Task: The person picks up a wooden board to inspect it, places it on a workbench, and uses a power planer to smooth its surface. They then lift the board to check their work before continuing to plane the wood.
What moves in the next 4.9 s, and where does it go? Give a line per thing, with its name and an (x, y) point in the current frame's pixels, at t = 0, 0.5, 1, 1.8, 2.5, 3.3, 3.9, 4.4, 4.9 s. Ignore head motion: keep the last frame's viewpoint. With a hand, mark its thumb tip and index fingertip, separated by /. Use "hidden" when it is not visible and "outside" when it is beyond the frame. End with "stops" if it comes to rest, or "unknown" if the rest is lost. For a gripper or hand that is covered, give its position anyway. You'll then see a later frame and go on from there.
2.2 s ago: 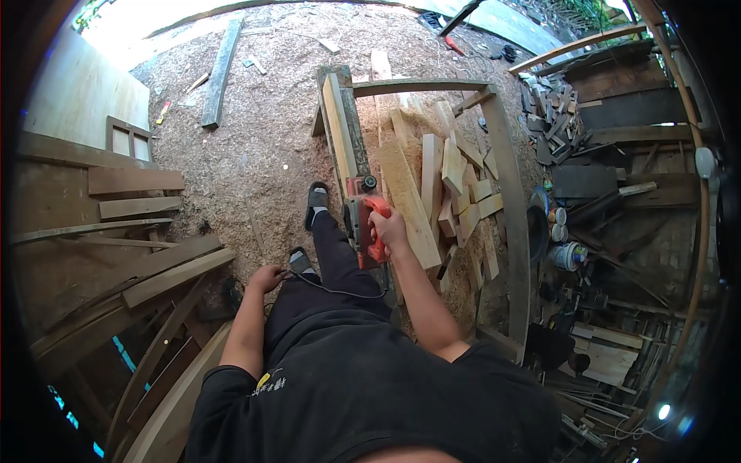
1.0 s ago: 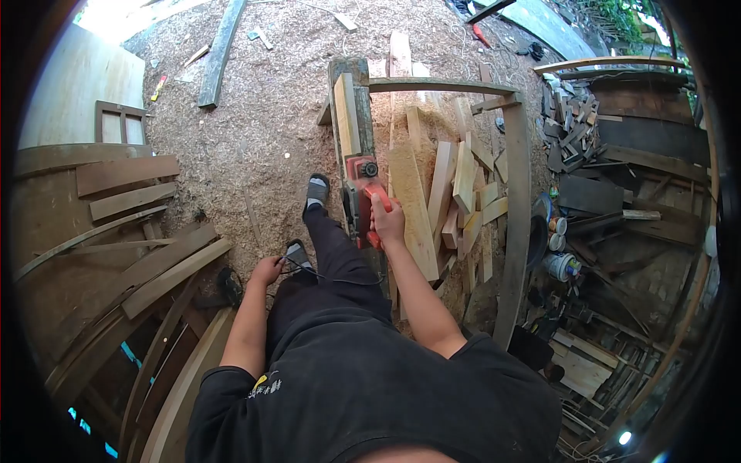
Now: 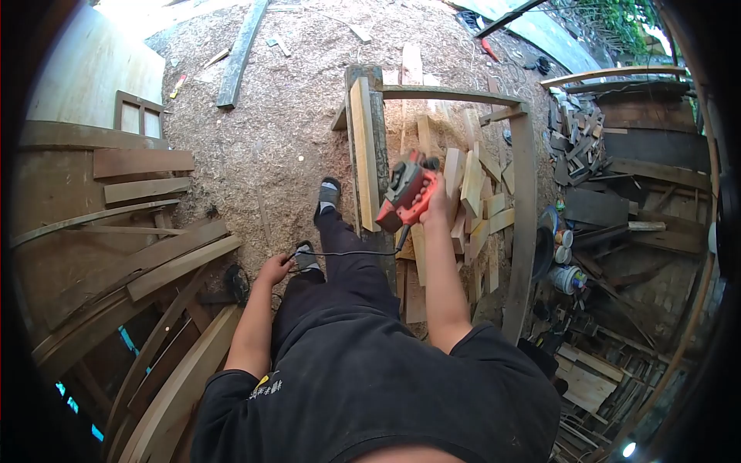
red electric planer: (409, 192) (432, 266) (438, 273) (444, 288) stops
light wooden board: (365, 153) (365, 153) (365, 153) (365, 153) (373, 152) (382, 110) stops
black power cord: (342, 253) (349, 253) (349, 270) (375, 258) stops
left hand: (293, 262)/(289, 263) (297, 270)/(296, 264) (306, 266)/(308, 262) (355, 238)/(360, 226) (368, 237)/(379, 216) (404, 152)/(398, 128) (403, 144)/(397, 120) (404, 147)/(400, 122) (403, 151)/(396, 128)
right hand: (437, 172)/(428, 182) (440, 251)/(438, 251) (433, 261)/(430, 260) (412, 242)/(414, 231) (392, 228)/(392, 216) (425, 126)/(419, 116) (423, 119)/(417, 111) (429, 120)/(422, 112) (425, 126)/(418, 118)

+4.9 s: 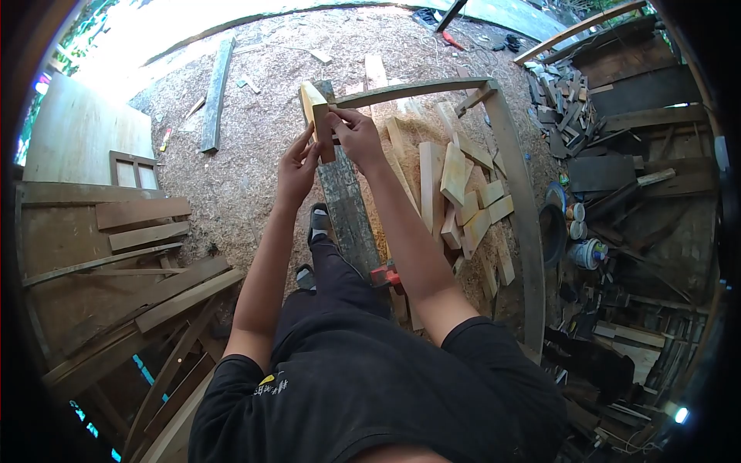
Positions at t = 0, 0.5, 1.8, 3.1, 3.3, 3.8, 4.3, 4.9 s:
light wooden board: (317, 117) (316, 119) (318, 120) (339, 162) (333, 177) (331, 164) stops
left hand: (319, 146)/(312, 126) (317, 150)/(310, 129) (320, 152)/(313, 131) (340, 216)/(336, 199) (337, 238)/(325, 213) (339, 225)/(327, 199) (333, 217)/(334, 205) (327, 226)/(321, 212)
right hand: (329, 115)/(326, 111) (326, 120)/(323, 114) (330, 123)/(328, 118) (368, 213)/(364, 198) (361, 232)/(359, 219) (362, 217)/(361, 204) (363, 222)/(357, 206) (369, 232)/(370, 217)

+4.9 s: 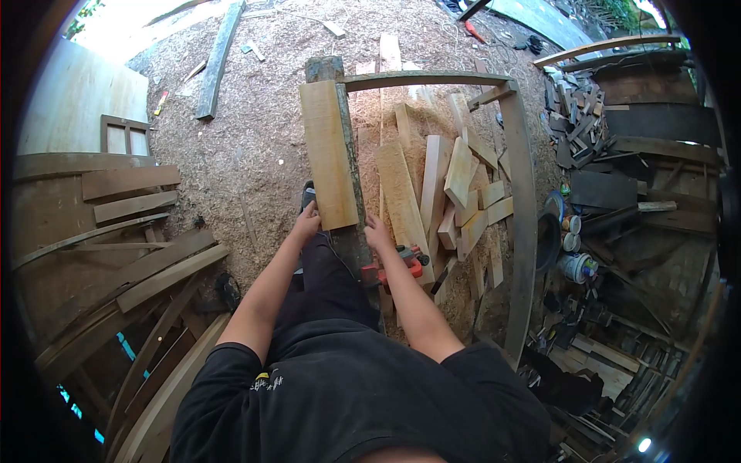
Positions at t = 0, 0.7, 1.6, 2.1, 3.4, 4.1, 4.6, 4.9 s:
red electric planer: (401, 265) (401, 265) (401, 265) (401, 265) (395, 266) (392, 249) (368, 200) (302, 240)
light wooden board: (329, 154) (325, 160) (331, 163) (328, 162) (332, 159) (339, 141) stops
black power cord: (342, 262) (342, 262) (342, 262) (342, 262) (342, 262) (345, 272) (348, 259) (322, 267)
left hand: (321, 219)/(315, 201) (316, 169)/(306, 154) (321, 169)/(311, 152) (313, 176)/(309, 153) (322, 218)/(320, 199) (330, 244)/(329, 228) (319, 283)/(313, 271) (271, 275)/(264, 277)
right hand: (366, 229)/(368, 212) (347, 222)/(358, 198) (344, 222)/(356, 203) (351, 218)/(361, 199) (403, 261)/(415, 266) (406, 242)/(406, 247) (400, 212)/(403, 205) (334, 236)/(338, 222)

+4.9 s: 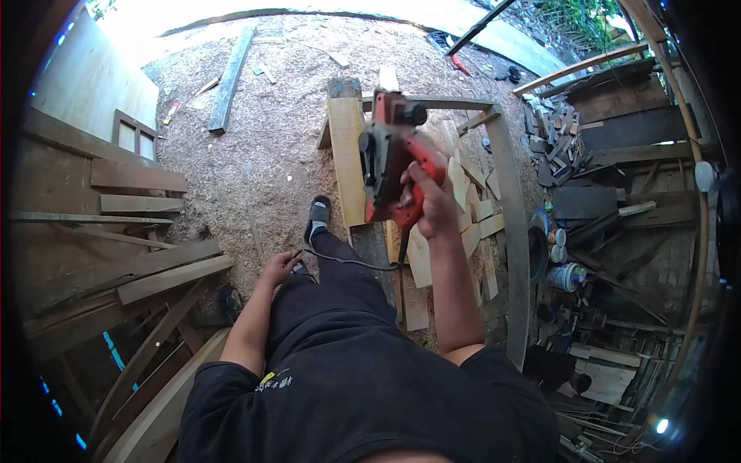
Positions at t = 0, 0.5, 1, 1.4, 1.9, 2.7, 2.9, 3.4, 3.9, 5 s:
red electric planer: (397, 160) (355, 190) (348, 166) (346, 151) (339, 104) (369, 160) (369, 160) (362, 125) (356, 97) (380, 233)
black power cord: (344, 260) (312, 271) (309, 245) (308, 234) (310, 205) (334, 240) (331, 237) (323, 209) (321, 188) (338, 279)
left hand: (300, 262)/(292, 265) (262, 257)/(259, 262) (266, 226)/(264, 235) (263, 219)/(261, 229) (263, 203)/(265, 213) (278, 217)/(276, 231) (282, 215)/(279, 227) (280, 191)/(280, 202) (270, 194)/(270, 207) (292, 259)/(285, 263)
right hand: (414, 165)/(412, 161) (365, 175)/(362, 189) (358, 159)/(354, 171) (354, 148)/(349, 159) (346, 99)/(343, 110) (383, 155)/(378, 167) (381, 158)/(376, 169) (373, 122)/(369, 132) (368, 90)/(364, 100) (395, 227)/(388, 240)

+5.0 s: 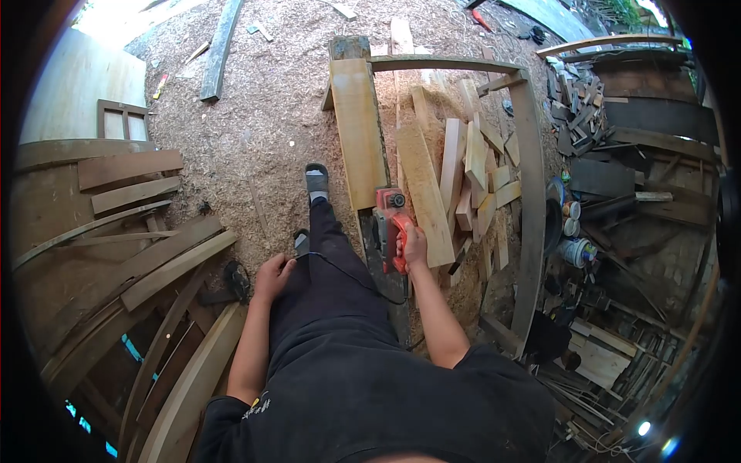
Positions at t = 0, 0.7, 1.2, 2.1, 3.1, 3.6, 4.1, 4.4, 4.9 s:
red electric planer: (391, 228) (392, 233) (390, 209) (379, 134) (366, 75) (373, 130) (367, 230) (364, 232) (364, 216)
black power cord: (345, 274) (353, 281) (353, 259) (341, 207) (328, 146) (317, 209) (328, 273) (327, 280) (323, 270)
left hand: (293, 261)/(286, 265) (304, 268)/(297, 271) (303, 251)/(297, 254) (282, 204)/(280, 216) (267, 157)/(265, 172) (252, 212)/(253, 224) (274, 252)/(267, 261) stops
right hand: (409, 223)/(401, 236) (405, 230)/(400, 244) (403, 209)/(398, 223) (393, 130)/(389, 144) (379, 64)/(375, 78) (387, 118)/(383, 135) (380, 229)/(375, 244) (375, 234)/(370, 248) (372, 220)/(367, 233)

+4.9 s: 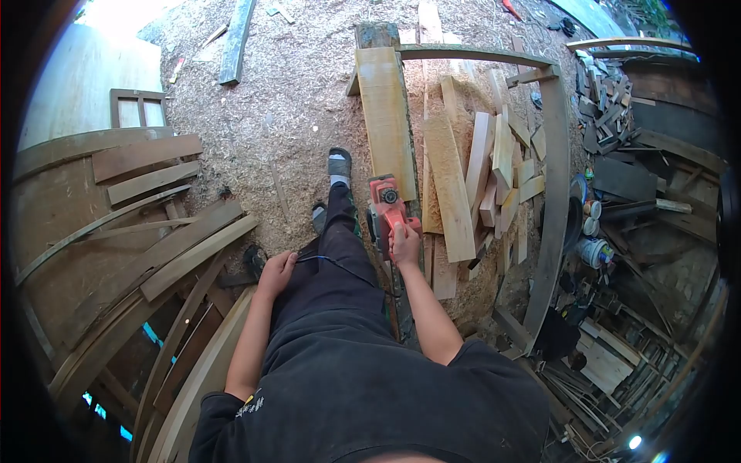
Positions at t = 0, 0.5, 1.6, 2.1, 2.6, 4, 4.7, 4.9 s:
red electric planer: (390, 216) (385, 177) (366, 67) (406, 171) (403, 187) (439, 199) (451, 254) (448, 254)
black power cord: (347, 270) (340, 246) (329, 164) (352, 231) (364, 240) (363, 229) (380, 249) (379, 251)
left hand: (295, 255)/(290, 264) (283, 236)/(287, 248) (268, 209)/(277, 222) (289, 220)/(293, 232) (310, 224)/(309, 234) (294, 226)/(302, 229) (316, 247)/(322, 247) (319, 251)/(323, 247)
right hand: (398, 222)/(392, 234) (394, 180)/(388, 195) (379, 52)/(373, 67) (423, 167)/(415, 183) (415, 191)/(409, 204) (474, 180)/(460, 188) (480, 245)/(469, 250) (478, 247)/(468, 251)

